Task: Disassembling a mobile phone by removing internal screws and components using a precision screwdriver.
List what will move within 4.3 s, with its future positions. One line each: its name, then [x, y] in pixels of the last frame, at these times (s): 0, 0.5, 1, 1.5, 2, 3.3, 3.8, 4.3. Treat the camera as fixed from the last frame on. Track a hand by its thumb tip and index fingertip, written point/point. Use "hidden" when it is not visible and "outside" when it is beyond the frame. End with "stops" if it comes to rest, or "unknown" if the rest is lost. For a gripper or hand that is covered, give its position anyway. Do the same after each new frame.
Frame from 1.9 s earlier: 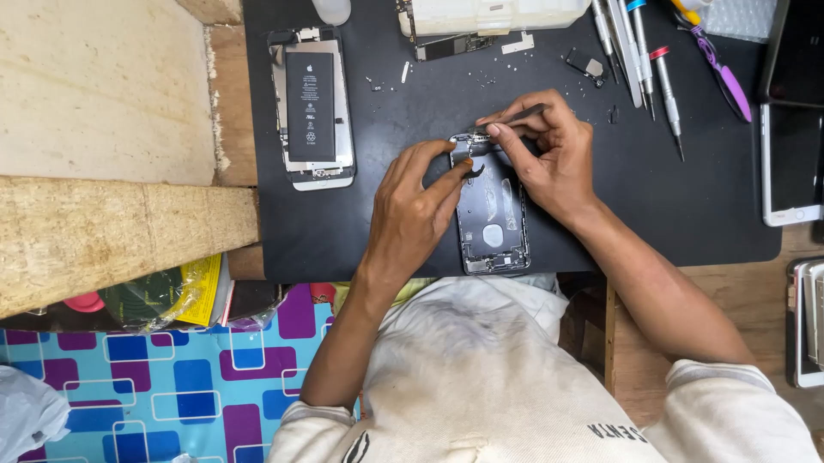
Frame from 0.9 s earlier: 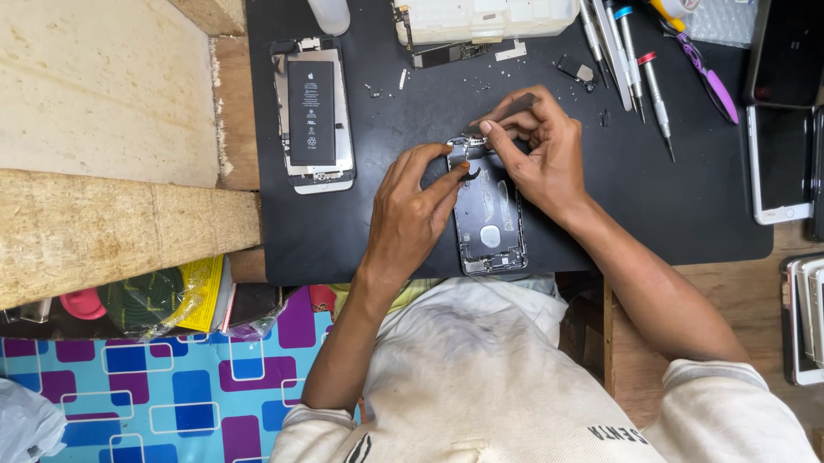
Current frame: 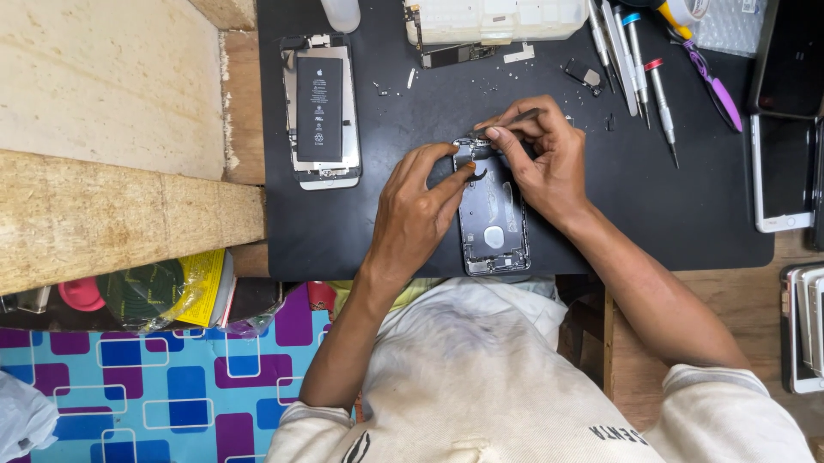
thin flat metal pry tool: [514, 120] [510, 121] [507, 119] [507, 119] [514, 114] [517, 125] [517, 134] [514, 149]
right hand: [492, 126]/[503, 117] [489, 127]/[499, 119] [486, 126]/[495, 121] [486, 125]/[497, 121] [491, 130]/[506, 114] [490, 138]/[512, 125] [493, 143]/[519, 131] [497, 149]/[501, 149]

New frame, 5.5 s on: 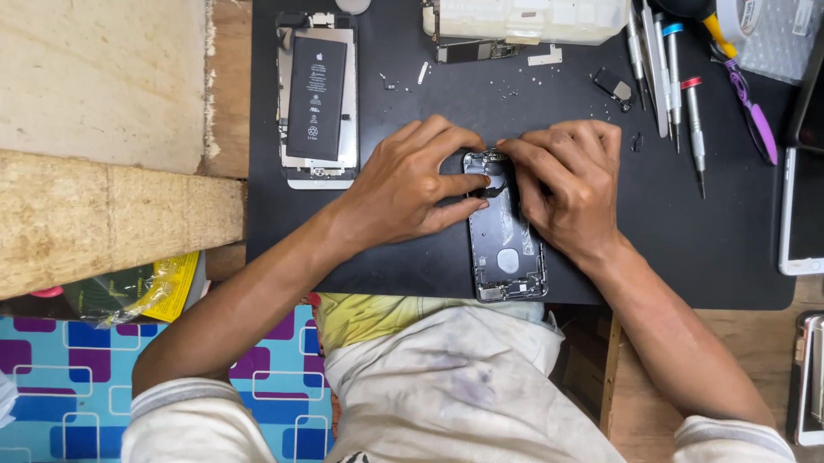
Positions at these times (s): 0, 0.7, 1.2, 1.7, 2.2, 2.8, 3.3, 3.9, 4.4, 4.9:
open phone rear housing: [503, 226] [504, 227] [503, 227] [506, 226] [506, 226] [510, 223] [520, 223] [523, 225] [522, 223] [527, 216]
thin flat metal pry tool: hidden hidden hidden hidden hidden [536, 135] [579, 155] [564, 167] [579, 173] [618, 170]
black charging port flex cable assembly: [491, 170] [493, 169] [495, 168] [502, 162] [505, 162] [521, 157] [543, 166] [543, 168] [558, 163] [581, 159]
left hand: [486, 197]/[478, 182] [483, 199]/[479, 183] [483, 198]/[479, 182] [486, 198]/[481, 181] [486, 198]/[481, 181] [488, 188]/[483, 172] [487, 170]/[490, 160] [484, 158]/[487, 156] [486, 150]/[495, 147] [495, 136]/[508, 113]
right hand: [517, 145]/[501, 147] [514, 144]/[498, 150] [515, 145]/[499, 151] [514, 149]/[497, 153] [513, 150]/[497, 152] [535, 134]/[520, 126] [527, 153]/[536, 122] [509, 162]/[524, 132] [530, 139]/[535, 125] [568, 112]/[572, 106]

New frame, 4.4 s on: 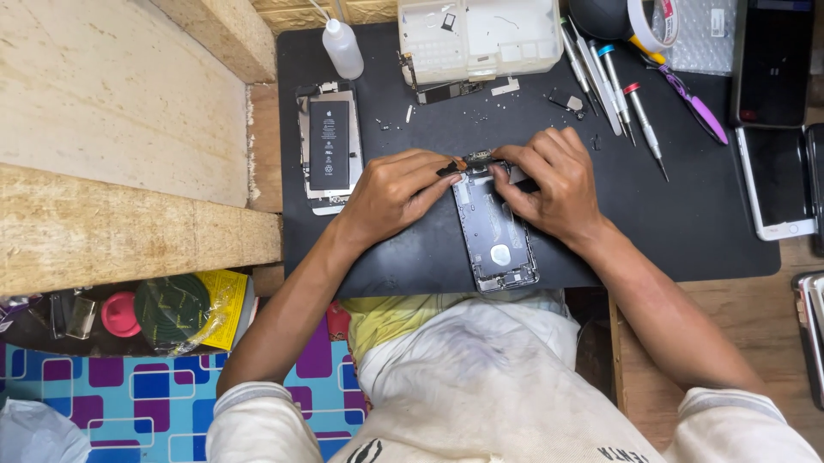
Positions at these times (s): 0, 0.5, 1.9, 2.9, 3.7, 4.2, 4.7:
open phone rear housing: [496, 229] [492, 218] [492, 218] [498, 217] [490, 210] [485, 206] [485, 204]
thin flat metal pry tool: [518, 176] [534, 163] [563, 57] [678, 97] [664, 105] stops
black charging port flex cable assembly: [478, 161] [472, 141] outside [534, 20] stops
left hand: [454, 175]/[461, 172] [456, 162]/[459, 143] [456, 158]/[457, 143] [457, 167]/[458, 148] [457, 167]/[463, 153] [444, 158]/[464, 152] [474, 179]/[470, 152]
right hand: [493, 165]/[495, 154] [509, 138]/[511, 133] [566, 20]/[563, 14] [668, 100]/[681, 79] [509, 268]/[523, 228] [501, 269]/[501, 221] [501, 266]/[505, 210]

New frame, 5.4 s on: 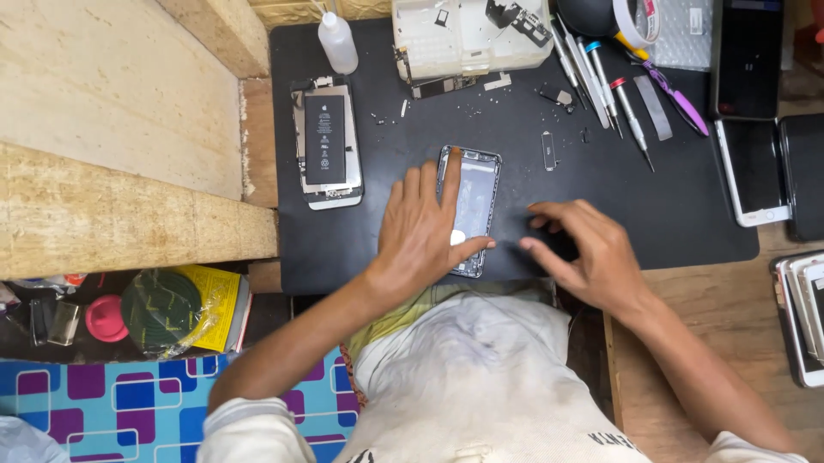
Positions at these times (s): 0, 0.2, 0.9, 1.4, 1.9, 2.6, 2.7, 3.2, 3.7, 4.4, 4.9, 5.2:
open phone rear housing: [463, 211] [469, 209] [457, 191] [460, 192] [462, 196] [462, 195] [464, 196] [465, 199] [460, 196] [466, 198] stops
red-capped precision screwdriver: [633, 122] [633, 122] [633, 122] [633, 122] [633, 122] [627, 122] [631, 126] [628, 106] [414, 141] [417, 146] [416, 143] [411, 154]
left hand: [493, 242]/[457, 151] [492, 238]/[464, 161] [461, 225]/[454, 155] [462, 226]/[457, 162] [449, 234]/[419, 157] [444, 227]/[405, 167] [444, 228]/[408, 166] [448, 232]/[411, 179] [441, 233]/[400, 175] [444, 232]/[404, 181] stops
right hand: [527, 238]/[530, 209] [585, 197]/[594, 167] [551, 169]/[557, 151] [548, 167]/[551, 156] [637, 136]/[643, 113] [637, 144]/[646, 133] [637, 146]/[643, 136] [616, 138]/[622, 124] [431, 161]/[446, 100] [428, 162]/[440, 117] [425, 164]/[435, 120] [419, 177]/[425, 133]

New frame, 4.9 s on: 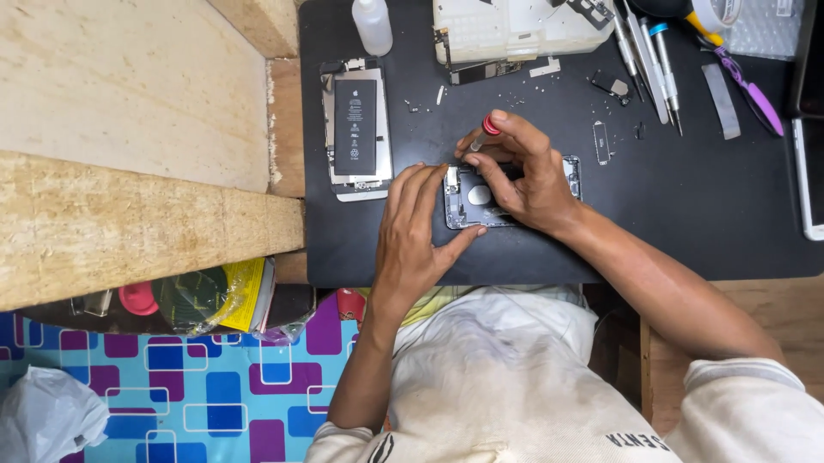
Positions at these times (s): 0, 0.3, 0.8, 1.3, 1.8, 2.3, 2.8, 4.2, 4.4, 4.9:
left hand: [486, 228]/[447, 168] [488, 229]/[449, 168] [487, 230]/[449, 169] [486, 231]/[450, 169] [487, 231]/[449, 168] [487, 232]/[451, 170] [491, 231]/[451, 168] [439, 166]/[450, 144] [440, 168]/[448, 150] [440, 166]/[447, 151]
right hand: [472, 155]/[492, 109] [463, 168]/[479, 123] [466, 160]/[486, 117] [466, 160]/[479, 119] [476, 157]/[478, 122] [471, 161]/[498, 100] [472, 162]/[495, 108] [467, 163]/[489, 111] [463, 164]/[491, 106] [467, 156]/[498, 96]

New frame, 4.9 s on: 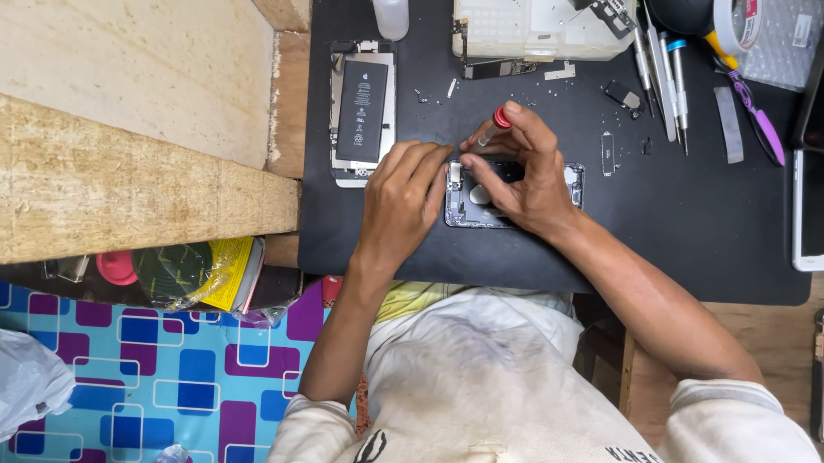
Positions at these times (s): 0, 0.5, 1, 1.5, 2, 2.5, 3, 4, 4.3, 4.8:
red-capped precision screwdriver: [485, 136] [516, 119] [534, 112] [551, 105] [548, 106] [500, 137] [484, 158] [463, 168] [471, 157] [473, 158]
left hand: [445, 164]/[454, 149] [456, 174]/[458, 150] [455, 160]/[459, 157] [463, 105]/[462, 107] [459, 111]/[465, 98] [442, 172]/[446, 158] [434, 186]/[451, 172] stops
right hand: [473, 156]/[511, 97] [494, 140]/[570, 79] [506, 131]/[601, 74] [521, 123]/[628, 71] [518, 124]/[621, 68] [483, 155]/[537, 100] [470, 169]/[505, 125] [471, 172]/[468, 146] [464, 174]/[482, 130] [476, 171]/[489, 129]

